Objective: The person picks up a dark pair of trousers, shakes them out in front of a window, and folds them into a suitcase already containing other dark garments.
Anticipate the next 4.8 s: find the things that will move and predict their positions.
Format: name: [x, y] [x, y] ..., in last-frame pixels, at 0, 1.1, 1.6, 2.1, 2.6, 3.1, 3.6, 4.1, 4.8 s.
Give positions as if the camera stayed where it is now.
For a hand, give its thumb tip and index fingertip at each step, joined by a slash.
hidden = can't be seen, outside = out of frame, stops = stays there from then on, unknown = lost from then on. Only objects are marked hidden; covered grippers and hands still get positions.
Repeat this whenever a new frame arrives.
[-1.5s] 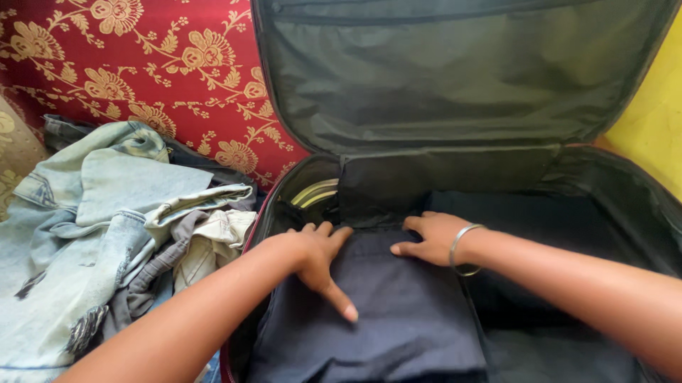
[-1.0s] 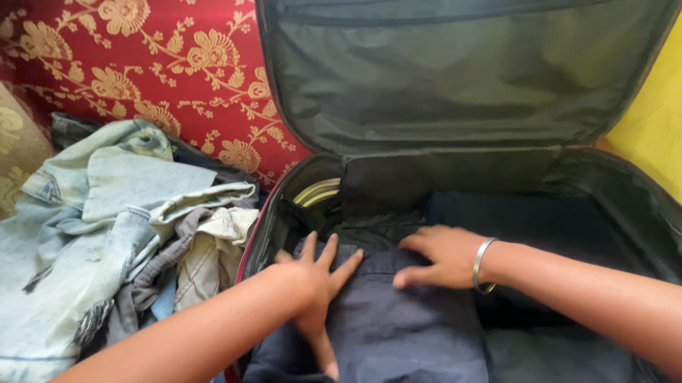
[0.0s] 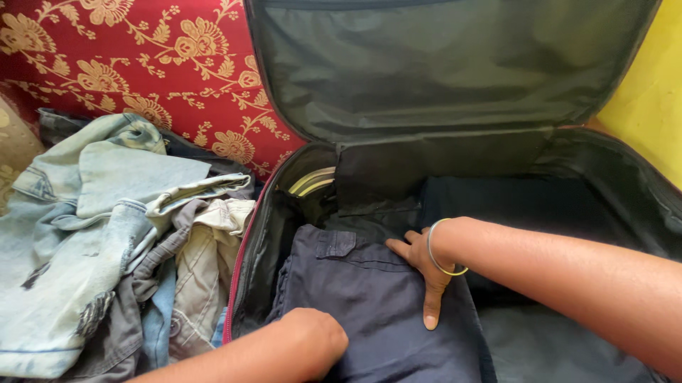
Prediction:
folded purple-grey trousers: [375, 319] [382, 319] [379, 314] [379, 311] [379, 313] [367, 313] [384, 311] [384, 311] [377, 305]
folded dark navy trousers: [517, 218] [517, 218] [517, 218] [517, 218] [517, 218] [517, 218] [549, 231] [561, 241] [555, 258]
left hand: [318, 367]/[323, 359] [293, 369]/[296, 361] [303, 354]/[306, 350] [283, 366]/[296, 357] [342, 288]/[347, 285] [373, 245]/[348, 244] [475, 240]/[419, 192] [475, 259]/[423, 207] [467, 261]/[434, 245]
right hand: [437, 327]/[390, 239] [437, 327]/[392, 241] [435, 323]/[393, 240] [386, 285]/[388, 231] [355, 266]/[370, 229] [373, 265]/[377, 240] [509, 212]/[522, 175] [521, 242]/[532, 195] [443, 245]/[426, 237]

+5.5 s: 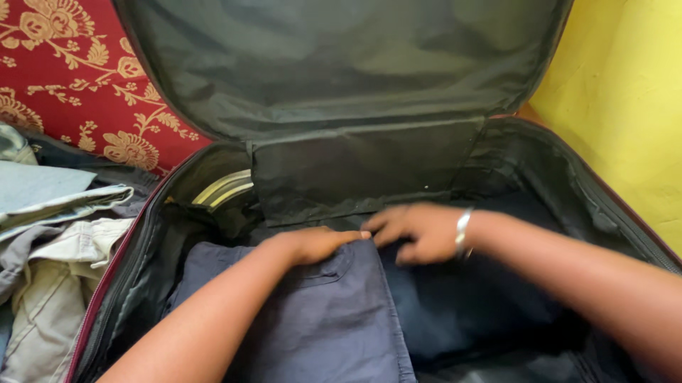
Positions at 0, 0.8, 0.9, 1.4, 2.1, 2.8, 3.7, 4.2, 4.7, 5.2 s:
folded purple-grey trousers: [298, 330] [292, 339] [292, 339] [292, 339] [292, 339] [292, 339] [289, 355] [287, 351] [289, 359] [281, 348]
folded dark navy trousers: [480, 289] [482, 277] [483, 279] [502, 320] [511, 329] [518, 344] [504, 342] stops
left hand: [365, 238]/[353, 257] [444, 336]/[442, 297] [449, 332]/[440, 304] [475, 377]/[461, 373] [435, 281]/[428, 230] [429, 293]/[411, 251] [359, 288]/[324, 265] [299, 255]/[288, 218] [282, 331]/[272, 250] [281, 320]/[265, 243]
right hand: [405, 258]/[378, 246] [445, 236]/[445, 205] [446, 239]/[445, 207] [484, 292]/[458, 248] [494, 300]/[487, 237] [492, 304]/[487, 249] [442, 295]/[433, 266] [327, 267]/[322, 229] [303, 316]/[298, 262] [284, 365]/[281, 265]

